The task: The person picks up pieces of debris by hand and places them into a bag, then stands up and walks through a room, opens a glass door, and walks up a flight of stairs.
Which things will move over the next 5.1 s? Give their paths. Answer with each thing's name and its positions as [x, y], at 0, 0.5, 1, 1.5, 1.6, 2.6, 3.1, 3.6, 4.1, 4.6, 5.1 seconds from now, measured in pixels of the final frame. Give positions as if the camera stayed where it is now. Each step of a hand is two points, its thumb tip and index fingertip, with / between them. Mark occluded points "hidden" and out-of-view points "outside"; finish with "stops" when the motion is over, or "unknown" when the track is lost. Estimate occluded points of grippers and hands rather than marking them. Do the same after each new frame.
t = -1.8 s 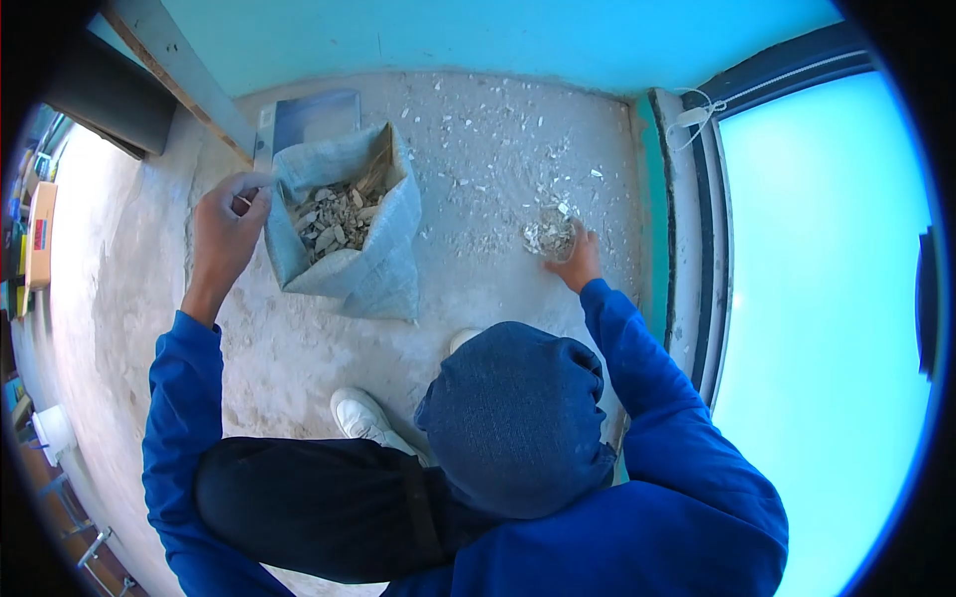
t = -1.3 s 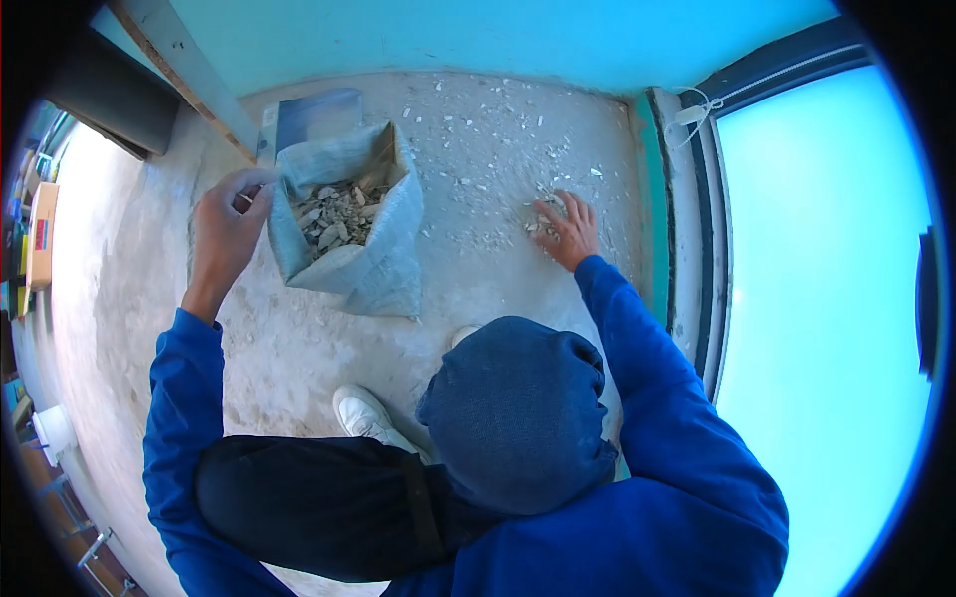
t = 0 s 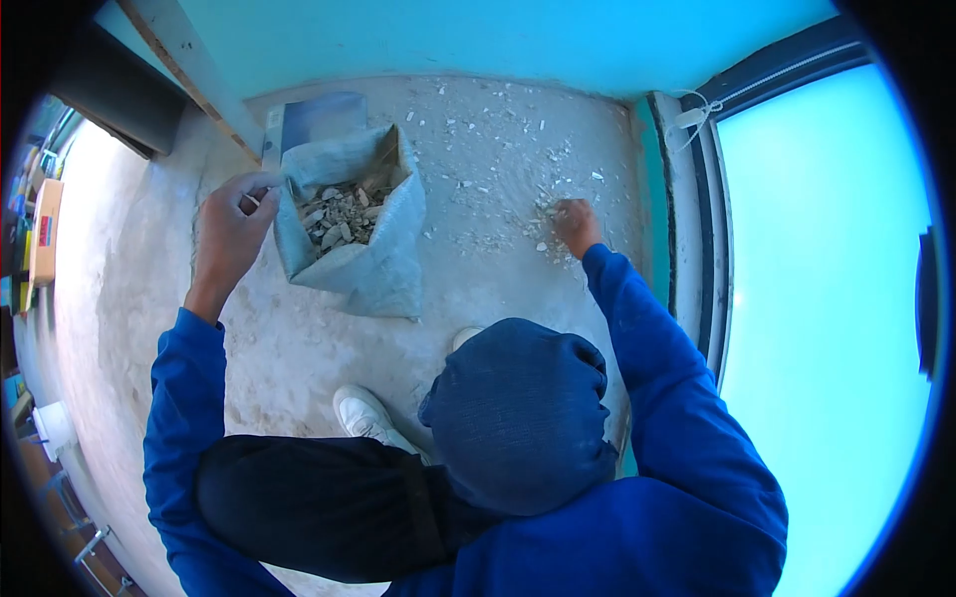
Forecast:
woven rubble sack: [351, 224] [351, 224] [351, 224] [351, 224] [351, 224] [351, 224] [351, 224] [314, 240] [188, 249] [196, 227] [196, 227]
handful of plaster debris: [559, 218] [501, 130] hidden hidden hidden hidden hidden hidden hidden hidden hidden
handful of plaster debris: hidden hidden hidden [562, 240] [556, 217] [529, 177] [383, 132] hidden hidden hidden hidden
left hand: [272, 193]/[273, 182] [274, 195]/[276, 180] [266, 192]/[269, 179] [277, 191]/[279, 181] [273, 194]/[273, 183] [272, 194]/[272, 184] [268, 187]/[256, 170] [235, 207]/[243, 195] [129, 271]/[130, 264] [147, 237]/[136, 228] [128, 228]/[117, 213]
right hand: [558, 219]/[555, 205] [487, 133]/[485, 128] [487, 133]/[484, 121] [561, 251]/[572, 222] [554, 224]/[565, 198] [509, 173]/[515, 174] [365, 139]/[386, 118] [340, 179]/[350, 174] [208, 179]/[211, 172] [259, 163]/[262, 152] [370, 167]/[345, 151]

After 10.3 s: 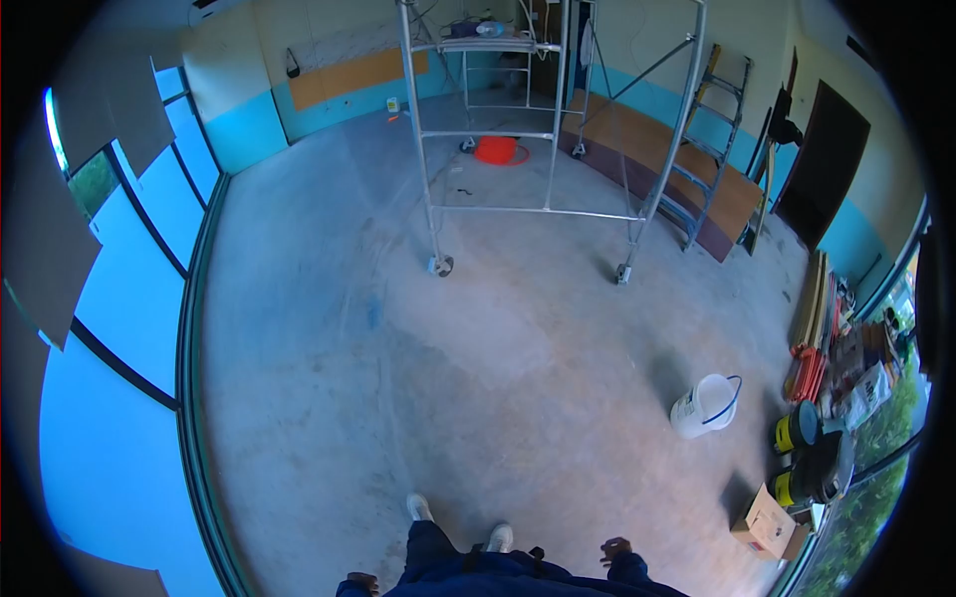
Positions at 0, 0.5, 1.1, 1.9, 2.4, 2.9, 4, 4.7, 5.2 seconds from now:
left hand: [373, 574]/[376, 580] [339, 495]/[344, 501] [334, 427]/[330, 415] [278, 370]/[278, 376] [291, 239]/[294, 240] [304, 233]/[299, 238] [340, 142]/[340, 142] [366, 106]/[367, 106] [383, 106]/[382, 107]
right hand: [600, 547]/[601, 545] [556, 536]/[563, 534] [509, 490]/[532, 483] [426, 270]/[433, 267] [407, 294]/[410, 300] [399, 174]/[404, 176] [419, 142]/[422, 144] [407, 124]/[408, 127] [438, 88]/[439, 90]

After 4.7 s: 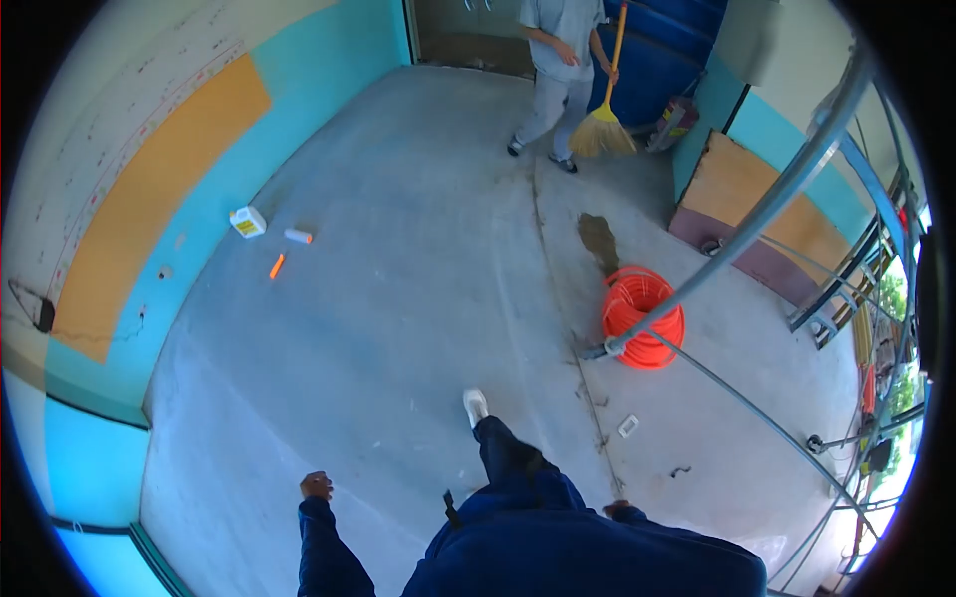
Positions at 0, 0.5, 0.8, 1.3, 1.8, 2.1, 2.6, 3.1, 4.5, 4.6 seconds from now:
glass door with curved steel handle and push sign: [505, 37] [505, 37] [505, 37] [505, 37] [505, 37] [505, 37] [505, 37] [505, 37] [531, 3] [540, 4]
left hand: [324, 475]/[325, 471] [350, 407]/[350, 416] [322, 303]/[320, 310] [339, 153]/[339, 156] [364, 121]/[364, 125] [382, 76]/[383, 78] [411, 57]/[410, 59] [447, 20]/[447, 20] outside outside
right hand: [599, 507]/[603, 509] [492, 239]/[493, 239] [482, 253]/[486, 252] [464, 192]/[469, 198] [471, 97]/[475, 102] [458, 106]/[463, 111] [494, 64]/[497, 65] [497, 12]/[500, 13] outside outside

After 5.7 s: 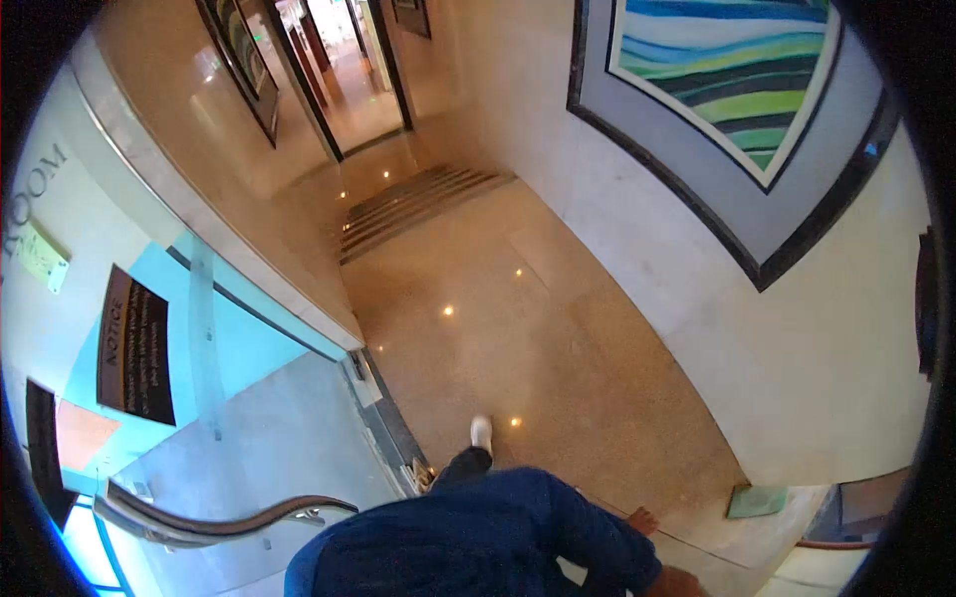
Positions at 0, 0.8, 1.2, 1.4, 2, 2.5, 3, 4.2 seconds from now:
glass door with curved steel handle and push sign: [597, 575] outside outside outside outside [341, 524] [347, 457] hidden
left hand: outside [507, 539]/[492, 549] [521, 517]/[498, 535] [460, 516]/[440, 532] [422, 508]/[401, 526] [428, 479]/[407, 496] [445, 313]/[444, 326] [383, 169]/[375, 179]
right hand: [617, 522]/[641, 511] [663, 378]/[669, 368] [670, 272]/[667, 263] [634, 270]/[627, 263] [634, 313]/[631, 309] [608, 300]/[608, 299] [541, 199]/[537, 195] [478, 94]/[477, 98]

